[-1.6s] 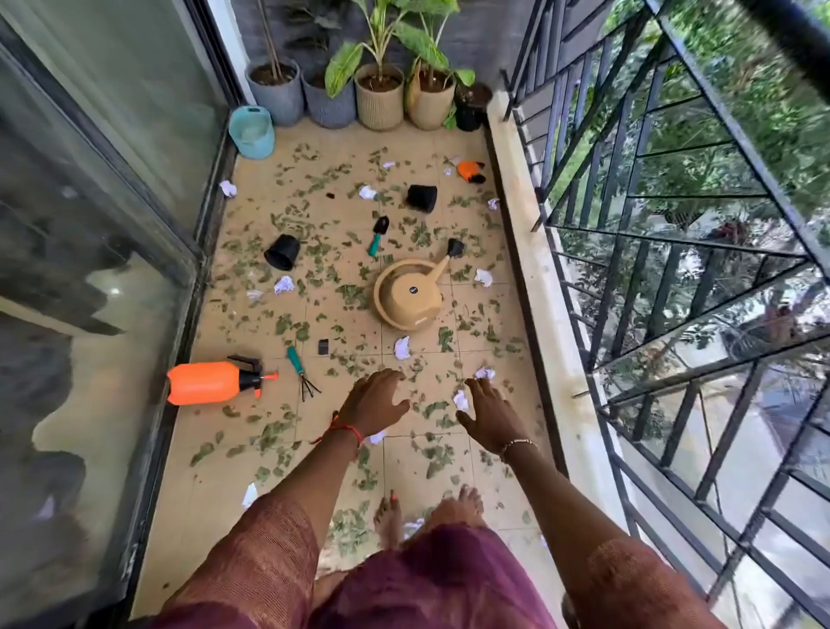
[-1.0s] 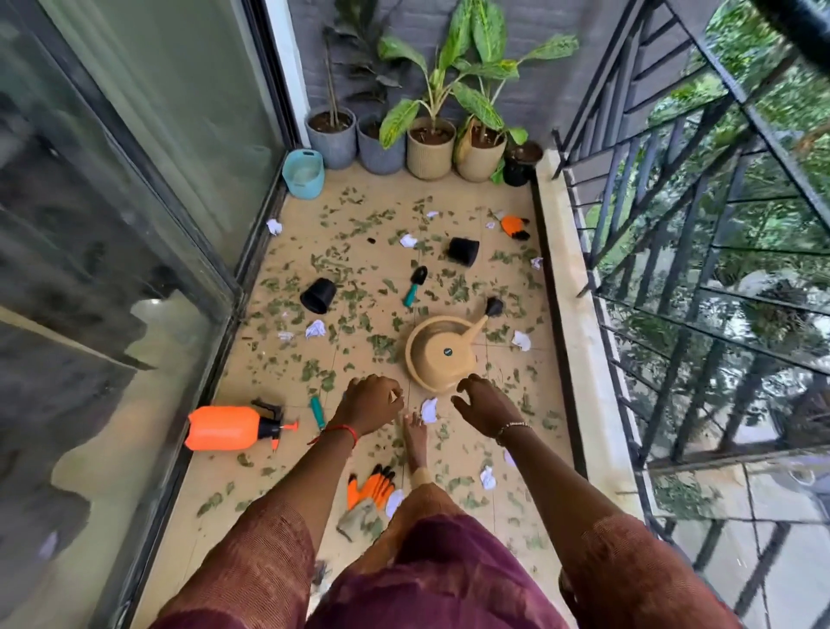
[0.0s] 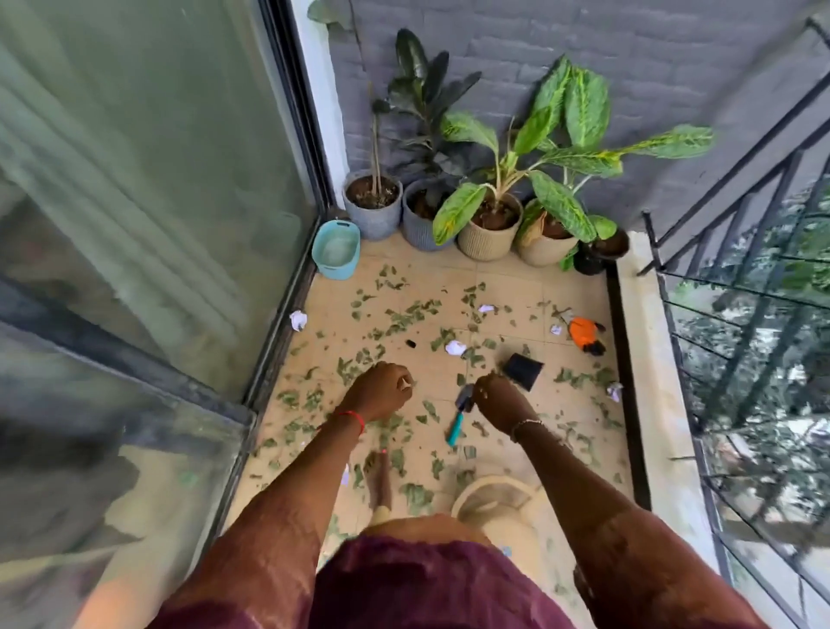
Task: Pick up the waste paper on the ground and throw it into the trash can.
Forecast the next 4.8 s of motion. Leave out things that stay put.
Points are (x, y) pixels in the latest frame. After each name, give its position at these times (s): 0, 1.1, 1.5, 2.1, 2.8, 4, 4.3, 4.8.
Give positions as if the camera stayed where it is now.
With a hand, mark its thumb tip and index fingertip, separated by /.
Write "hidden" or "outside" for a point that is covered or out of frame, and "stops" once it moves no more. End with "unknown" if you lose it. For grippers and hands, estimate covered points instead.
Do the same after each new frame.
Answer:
crumpled white paper ball: (455, 348) (455, 348) (455, 348) (451, 340) (436, 309) (423, 305) (405, 304) (377, 308)
left hand: (407, 389)/(405, 389) (429, 292)/(433, 287) (414, 335)/(421, 330) (427, 326)/(426, 326) (441, 303)/(441, 305) (424, 296)/(428, 298) (398, 295)/(409, 300) (330, 320)/(322, 318)
right hand: (475, 392)/(481, 407) (474, 298)/(474, 295) (456, 338)/(456, 330) (450, 337)/(451, 336) (471, 309)/(470, 304) (424, 296)/(423, 298) (402, 302)/(402, 300) (373, 306)/(373, 307)

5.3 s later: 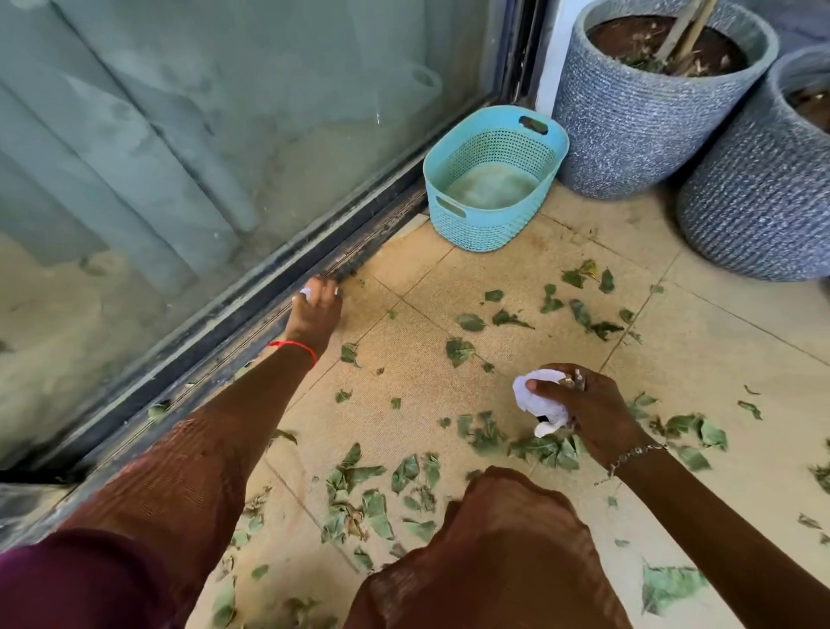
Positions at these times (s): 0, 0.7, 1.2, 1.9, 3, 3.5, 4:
crumpled white paper ball: (541, 397) (661, 401) outside outside outside hidden hidden
large crumpled white paper: (306, 292) (616, 393) hidden hidden hidden hidden hidden
left hand: (320, 315)/(336, 281) (630, 378)/(649, 390) outside outside outside unknown
right hand: (531, 387)/(529, 379) (662, 376)/(649, 378) outside outside outside unknown

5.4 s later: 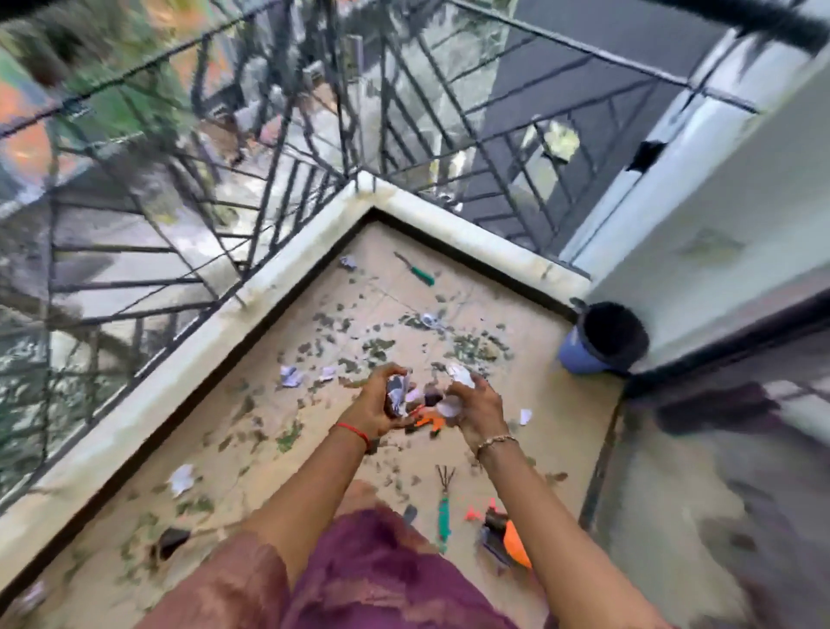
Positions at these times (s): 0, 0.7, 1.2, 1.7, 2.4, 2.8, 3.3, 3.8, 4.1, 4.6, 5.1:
crumpled white paper ball: (455, 389) (568, 349) (588, 366) (615, 363) (594, 345) (594, 345) (594, 345) (594, 345) (594, 345) (594, 345) hidden
large crumpled white paper: (397, 394) (541, 283) (553, 297) (614, 311) hidden hidden hidden hidden hidden hidden hidden
left hand: (409, 368)/(406, 378) (545, 276)/(554, 275) (558, 291)/(560, 289) (618, 314)/(619, 310) (572, 307)/(579, 310) (495, 333)/(498, 336) (451, 363)/(451, 363) (457, 357)/(459, 357) (491, 356)/(494, 355) (507, 391)/(504, 387) (489, 403)/(482, 392)
right hand: (443, 387)/(461, 376) (588, 304)/(588, 297) (609, 325)/(610, 313) (633, 318)/(639, 324) (608, 318)/(605, 322) (536, 317)/(535, 320) (457, 332)/(452, 326) (464, 337)/(465, 335) (508, 354)/(509, 358) (530, 404)/(533, 403) (520, 412)/(528, 410)

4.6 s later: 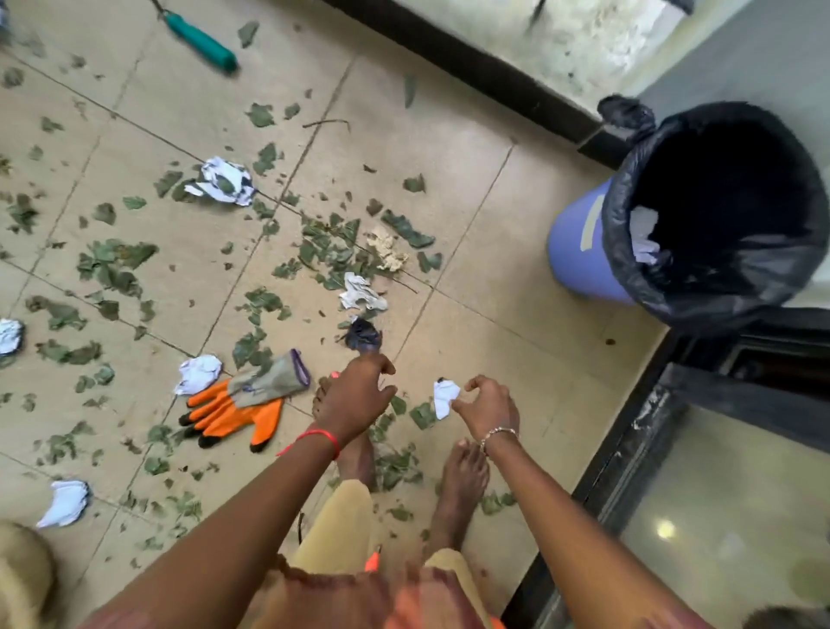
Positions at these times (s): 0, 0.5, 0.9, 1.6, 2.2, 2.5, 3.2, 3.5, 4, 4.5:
small white paper scrap: (445, 397) (448, 380) (443, 313) (404, 260) hidden hidden hidden hidden hidden hidden
dark crumpled scrap: (362, 336) (362, 336) (374, 342) (383, 371) hidden hidden hidden hidden hidden hidden
crumpled beige paper: (385, 249) (385, 249) (385, 249) (391, 242) (413, 280) (415, 281) (356, 287) hidden hidden hidden
twisted white tissue: (362, 293) (362, 293) (362, 293) (362, 293) (362, 293) (374, 304) (266, 324) (121, 374) hidden hidden
left hand: (393, 383)/(389, 368) (376, 376)/(362, 351) (365, 352)/(359, 323) (369, 373)/(368, 366) (358, 301)/(348, 275) (344, 297)/(351, 290) (262, 325)/(254, 322) (114, 359)/(142, 404) (142, 387)/(129, 355) (201, 381)/(190, 365)
right hand: (452, 400)/(464, 388) (442, 389)/(455, 397) (424, 313)/(419, 315) (382, 258)/(395, 254) (401, 277)/(399, 273) (402, 276)/(401, 273) (338, 292)/(342, 289) (217, 274)/(239, 296) (184, 216)/(199, 197) (203, 194)/(217, 189)

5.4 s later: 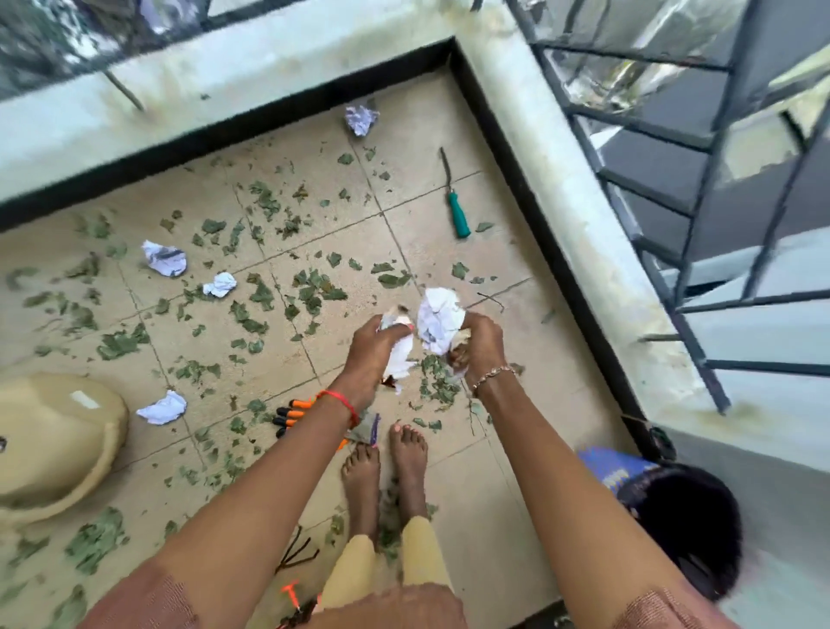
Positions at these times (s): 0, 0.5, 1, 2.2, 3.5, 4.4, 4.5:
dark crumpled scrap: (390, 383) (623, 489) hidden hidden hidden hidden hidden
crumpled beige paper: (458, 350) (636, 534) hidden hidden hidden hidden hidden
round crumpled white paper: (398, 348) (648, 487) (689, 560) hidden hidden hidden hidden
ragged crumpled white paper: (440, 319) (640, 496) (708, 559) hidden hidden hidden hidden
crumpled lavender-white paper ball: (361, 119) (361, 119) (361, 119) (361, 119) (361, 119) (341, 154) (331, 156)
left hand: (411, 323)/(400, 312) (649, 470)/(663, 477) (700, 537)/(689, 507) (247, 403)/(220, 341) (274, 179)/(264, 163) (285, 193)/(282, 181) (278, 192)/(273, 180)
right hand: (446, 320)/(442, 328) (653, 481)/(649, 502) (733, 550)/(703, 544) (324, 380)/(347, 347) (340, 142)/(350, 131) (335, 156)/(339, 153) (321, 158)/(330, 156)

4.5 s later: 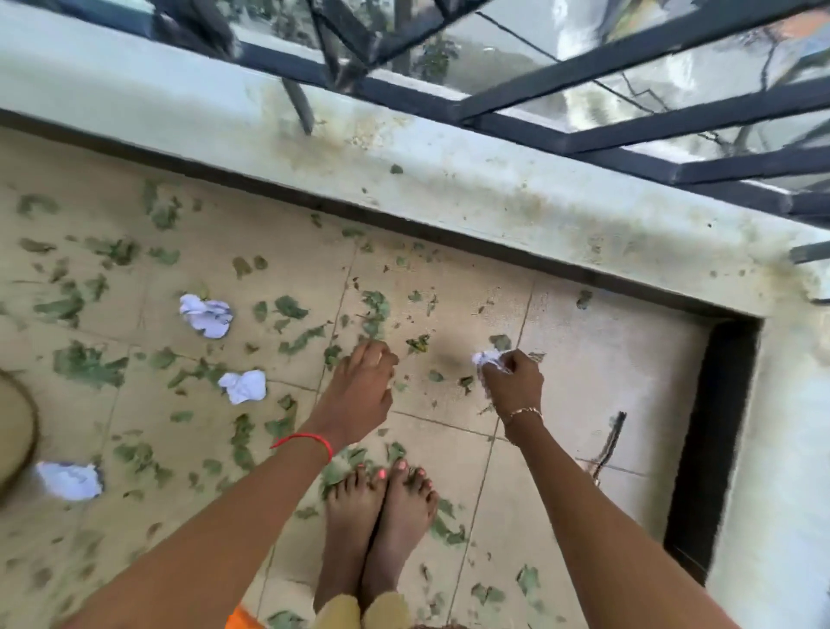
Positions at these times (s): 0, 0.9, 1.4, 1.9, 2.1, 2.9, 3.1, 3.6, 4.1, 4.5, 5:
crumpled lavender-white paper ball: (490, 361) (342, 352) (321, 336) (321, 330) (337, 335) (335, 319) (317, 339) hidden hidden hidden hidden
small crumpled white paper: (243, 385) (238, 382) (252, 397) (268, 408) (252, 394) hidden hidden hidden hidden hidden hidden
crumpled printed paper: (206, 314) (206, 314) (206, 314) (206, 314) (206, 314) (219, 348) (188, 392) outside outside outside (83, 625)
left hand: (389, 380)/(397, 350) (246, 453)/(250, 408) (243, 406)/(244, 407) (255, 411)/(244, 383) (249, 392)/(234, 381) (182, 357)/(184, 346) (177, 383)/(165, 412) outside outside outside (72, 615)/(82, 612)
right hand: (477, 359)/(491, 372) (341, 351)/(335, 362) (315, 334)/(320, 347) (313, 327)/(319, 339) (326, 333)/(336, 342) (311, 322)/(319, 301) (300, 351)/(306, 356) (116, 509)/(140, 505) outside/(2, 563) (27, 513)/(48, 487) (61, 504)/(78, 484)

